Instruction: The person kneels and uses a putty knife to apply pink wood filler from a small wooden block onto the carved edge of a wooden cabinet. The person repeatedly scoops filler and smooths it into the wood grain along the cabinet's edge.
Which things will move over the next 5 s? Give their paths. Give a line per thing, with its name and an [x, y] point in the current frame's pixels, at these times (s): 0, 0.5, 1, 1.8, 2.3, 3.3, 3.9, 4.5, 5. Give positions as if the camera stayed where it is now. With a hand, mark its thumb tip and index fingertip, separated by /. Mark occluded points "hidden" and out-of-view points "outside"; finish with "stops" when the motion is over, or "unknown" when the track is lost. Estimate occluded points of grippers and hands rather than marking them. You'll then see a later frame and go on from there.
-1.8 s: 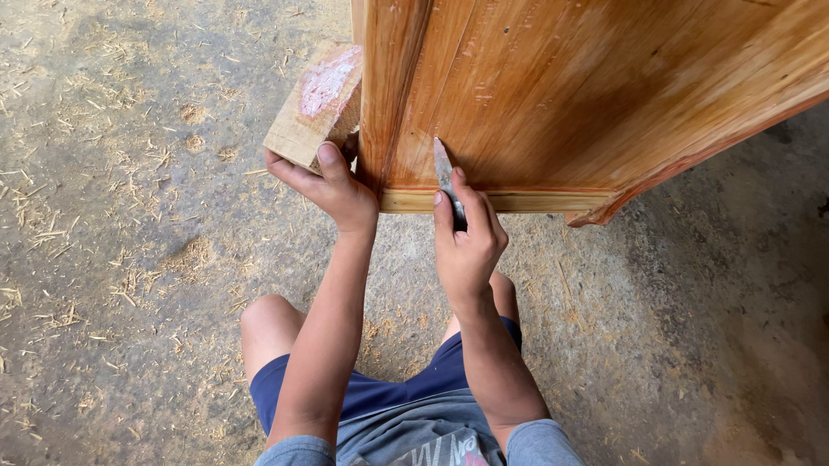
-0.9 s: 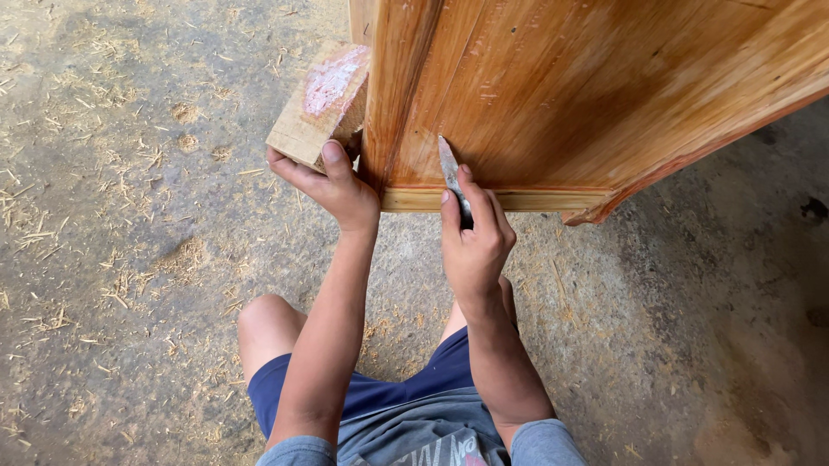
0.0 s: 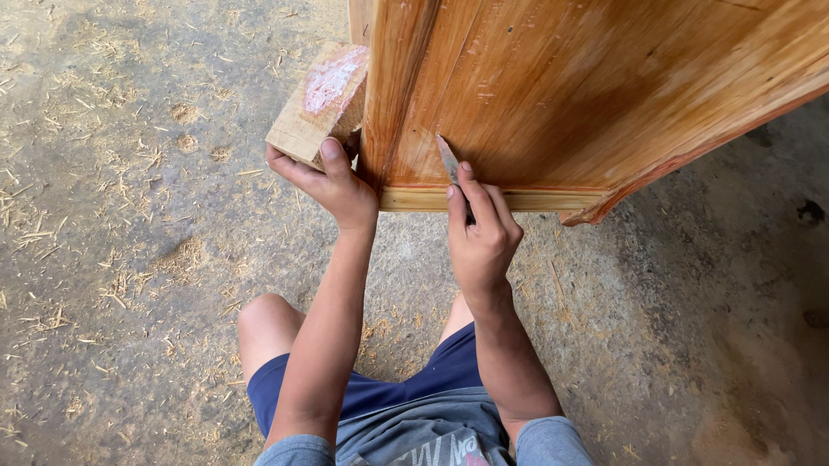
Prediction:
metal putty knife: [462, 193] [460, 192] [461, 192] [470, 188] [466, 191] [470, 189] [465, 182] [473, 179] [451, 251]
right hand: [455, 189]/[465, 165] [452, 188]/[463, 167] [452, 187]/[462, 167] [465, 181]/[467, 161] [459, 188]/[466, 164] [464, 179]/[470, 158] [456, 182]/[461, 162] [465, 173]/[471, 156] [439, 250]/[444, 238]

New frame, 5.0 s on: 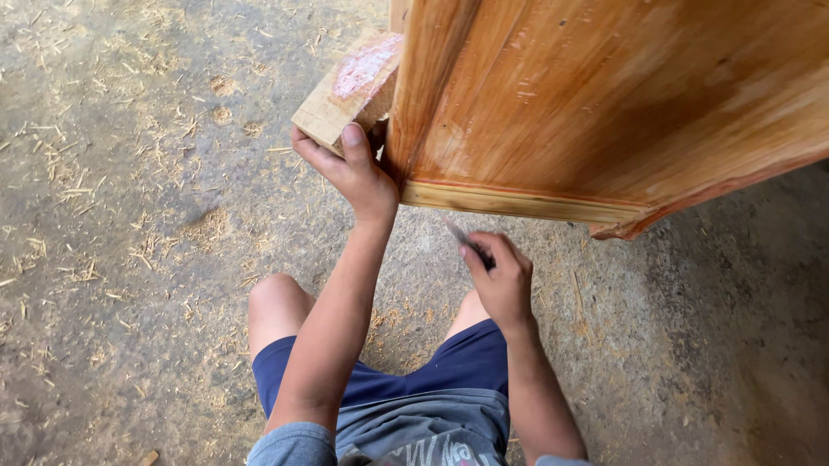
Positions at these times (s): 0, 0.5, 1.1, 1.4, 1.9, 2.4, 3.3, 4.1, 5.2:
small wooden block with pink filler: [350, 93] [356, 85] [292, 246] [298, 250] [305, 261] [320, 268] [331, 278] [347, 277] [307, 141]
metal putty knife: [477, 250] [481, 287] [444, 280] [395, 238] [434, 296] [419, 300] [416, 299] [405, 299] [478, 215]
left hand: [348, 129]/[307, 112] [351, 119]/[309, 106] [268, 274]/[279, 258] [280, 284]/[267, 264] [319, 291]/[277, 277] [345, 310]/[278, 289] [353, 322]/[288, 293] [363, 322]/[302, 297] [321, 167]/[266, 164]
right hand: [463, 248]/[470, 236] [466, 285]/[475, 295] [431, 274]/[426, 257] [385, 232]/[390, 192] [412, 297]/[420, 299] [412, 302]/[411, 288] [408, 298]/[406, 285] [399, 298]/[398, 287] [464, 217]/[445, 209]

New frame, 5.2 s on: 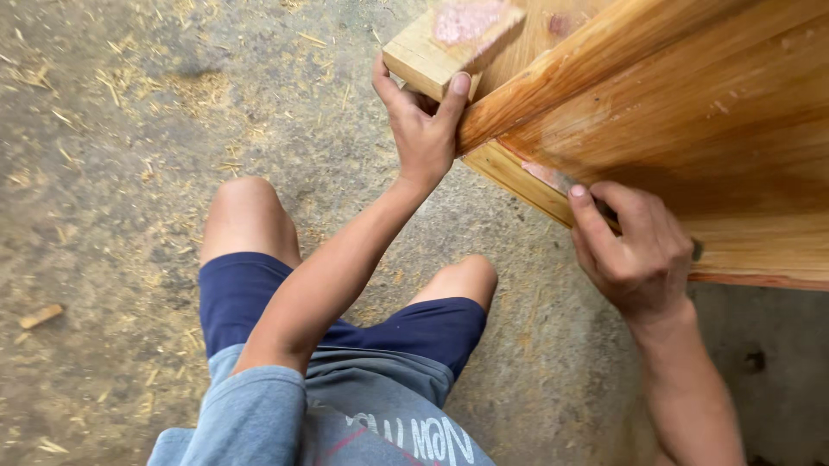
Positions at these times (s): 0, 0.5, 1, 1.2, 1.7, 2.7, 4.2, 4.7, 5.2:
metal putty knife: [606, 210] [616, 157] [619, 142] [638, 147] [623, 141] [625, 138] [630, 132] [626, 141] [637, 150]
left hand: [458, 77]/[387, 42] [474, 68]/[397, 38] [485, 70]/[412, 39] [483, 69]/[407, 37] stops
right hand: [583, 205]/[577, 188] [570, 155]/[561, 142] [571, 141]/[569, 134] [567, 143]/[571, 131] [573, 151]/[554, 135] [566, 147]/[553, 130] [564, 134]/[559, 124] [578, 152]/[560, 131] [584, 149]/[579, 135]

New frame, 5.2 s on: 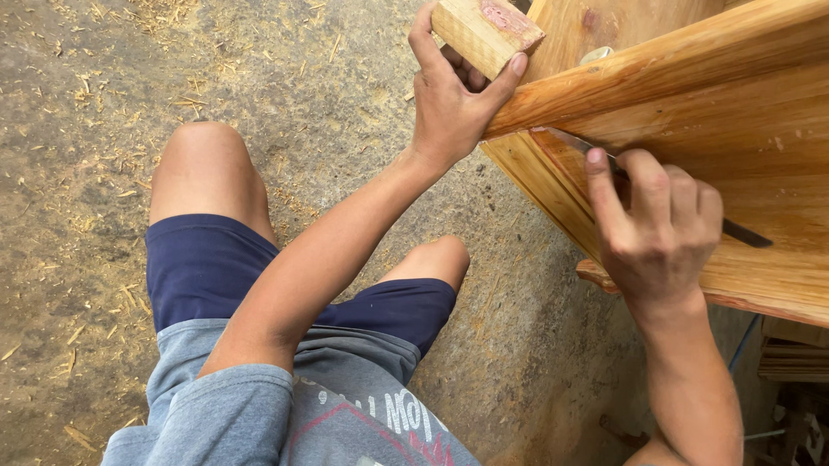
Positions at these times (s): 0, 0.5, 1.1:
metal putty knife: [654, 184] [637, 177] [641, 181]

